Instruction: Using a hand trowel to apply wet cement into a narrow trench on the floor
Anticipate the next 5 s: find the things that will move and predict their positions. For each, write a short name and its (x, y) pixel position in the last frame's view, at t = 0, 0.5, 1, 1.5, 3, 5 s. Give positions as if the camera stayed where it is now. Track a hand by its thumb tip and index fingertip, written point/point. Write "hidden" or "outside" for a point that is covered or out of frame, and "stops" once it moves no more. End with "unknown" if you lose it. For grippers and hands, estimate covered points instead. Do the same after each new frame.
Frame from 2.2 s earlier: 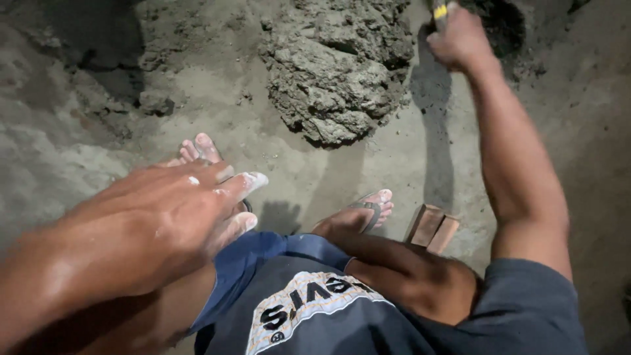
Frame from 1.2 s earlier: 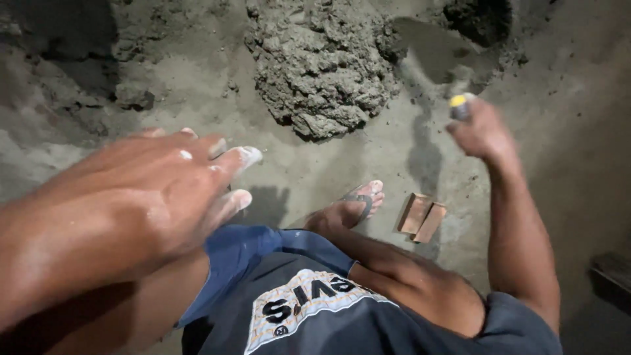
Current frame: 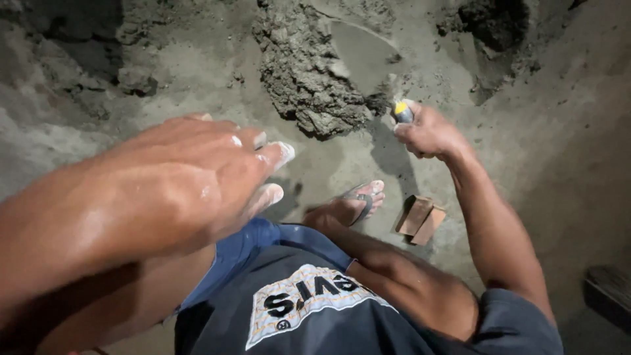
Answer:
hand trowel with yellow and grey handle: (377, 71) (473, 90) (386, 63) (405, 45) hidden hidden
left hand: (275, 192)/(278, 153) (247, 202)/(242, 158) (261, 233)/(246, 204) (251, 208)/(254, 155) (215, 203)/(226, 170) (249, 210)/(237, 193)
right hand: (399, 134)/(402, 127) (464, 149)/(468, 145) (396, 117)/(399, 114) (416, 101)/(422, 85) outside outside

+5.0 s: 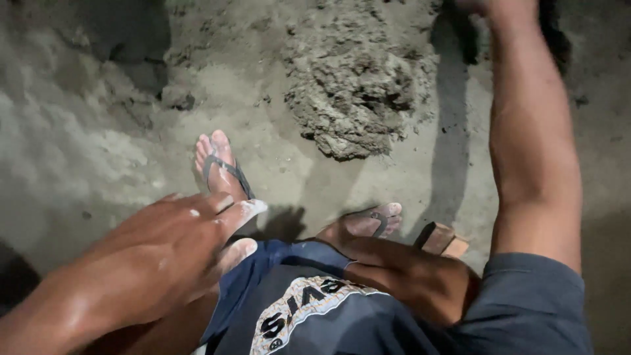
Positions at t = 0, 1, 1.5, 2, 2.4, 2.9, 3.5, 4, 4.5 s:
hand trowel with yellow and grey handle: hidden hidden hidden outside (434, 64) (432, 99) (439, 126) (502, 117) (448, 119)
left hand: (246, 248)/(239, 229) (241, 241)/(242, 201) (229, 242)/(225, 210) (245, 263)/(245, 219) (256, 245)/(264, 193) (277, 232)/(286, 193) (263, 227)/(268, 177) (252, 232)/(251, 189) (263, 225)/(259, 199)
right hand: (444, 10)/(445, 13) outside unknown

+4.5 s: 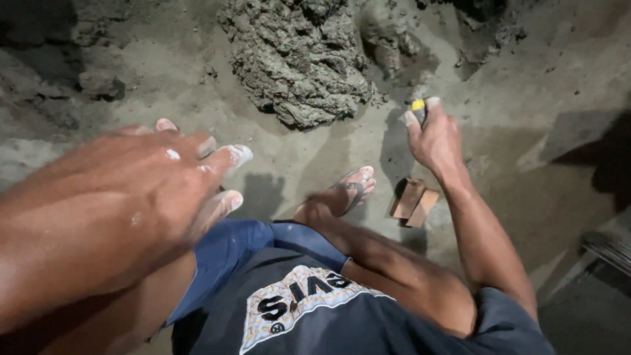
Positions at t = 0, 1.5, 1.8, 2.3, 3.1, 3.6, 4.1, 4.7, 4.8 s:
hand trowel with yellow and grey handle: (406, 69) (462, 8) (500, 3) (472, 11) (402, 65) (411, 52) (487, 11) (378, 53) (387, 51)
left hand: (232, 205)/(220, 177) (215, 211)/(206, 175) (217, 209)/(206, 184) (219, 203)/(220, 161) (233, 248)/(234, 184) (239, 232)/(234, 181) (214, 230)/(194, 204) (204, 245)/(192, 215) (207, 238)/(203, 199)
right hand: (411, 116)/(424, 114) (448, 47)/(462, 41) (481, 37)/(504, 27) (457, 41)/(473, 33) (406, 112)/(414, 101) (393, 99)/(398, 92) (468, 41)/(493, 29) (391, 94)/(392, 85) (399, 107)/(399, 94)

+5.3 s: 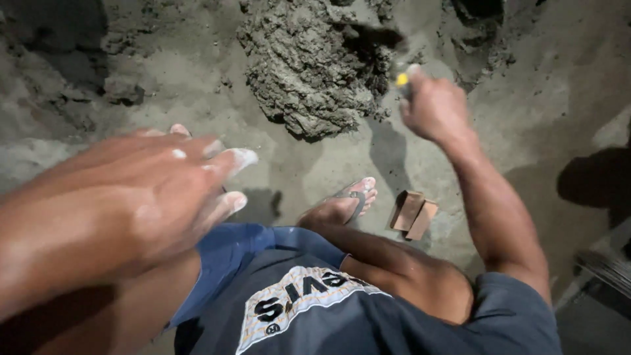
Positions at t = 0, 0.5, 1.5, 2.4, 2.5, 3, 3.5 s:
hand trowel with yellow and grey handle: (386, 51) outside (434, 122) (352, 110) (380, 84) (376, 61) (395, 72)
left hand: (236, 204)/(225, 181) (222, 239)/(216, 205) (229, 195)/(199, 189) (228, 212)/(211, 188) (232, 209)/(223, 175) (238, 186)/(234, 147) (250, 193)/(255, 146)
right hand: (408, 100)/(410, 95) (408, 22)/(406, 21) (440, 169)/(440, 170) (372, 151)/(378, 146) (378, 129)/(395, 133) (394, 109)/(388, 128) (408, 107)/(415, 126)

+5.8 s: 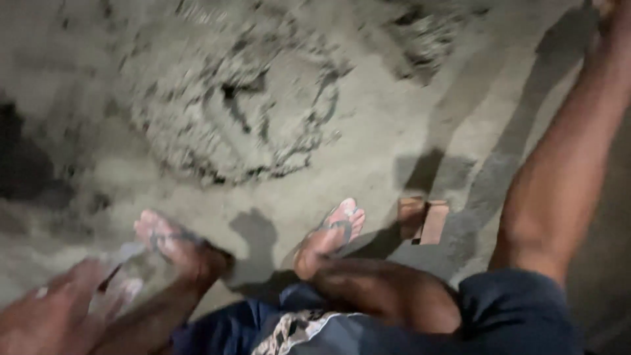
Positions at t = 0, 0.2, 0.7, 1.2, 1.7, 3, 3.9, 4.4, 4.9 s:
hand trowel with yellow and grey handle: hidden (513, 41) (267, 132) (267, 231) (216, 214) hidden (279, 66) (234, 139) (218, 175)
left hand: (164, 319)/(171, 239) (135, 345)/(138, 288) outside outside outside (129, 265)/(131, 234) outside outside outside
right hand: (557, 27)/(562, 12) (487, 56)/(502, 42) (301, 176)/(306, 183) (287, 257)/(297, 269) (225, 233)/(235, 241) outside (305, 107)/(328, 107) (268, 182)/(274, 174) (269, 216)/(285, 213)

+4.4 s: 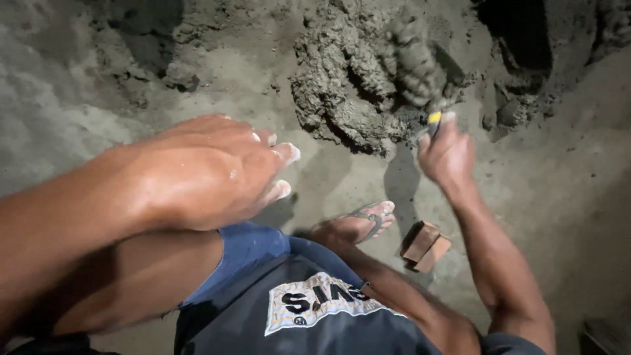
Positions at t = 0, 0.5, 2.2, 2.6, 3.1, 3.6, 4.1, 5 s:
hand trowel with yellow and grey handle: (429, 87) (421, 101) outside outside (297, 15) outside (121, 170) (118, 82)
left hand: (287, 191)/(267, 176) (274, 200)/(255, 177) outside outside (253, 53)/(278, 18) (270, 42)/(275, 27) (133, 176)/(122, 176) (139, 104)/(130, 101)
right hand: (431, 131)/(435, 129) (451, 149)/(456, 154) (308, 155)/(314, 142) (321, 159)/(334, 152) (332, 172)/(342, 177) (329, 173)/(338, 173) (305, 169)/(313, 163) (320, 170)/(328, 162)

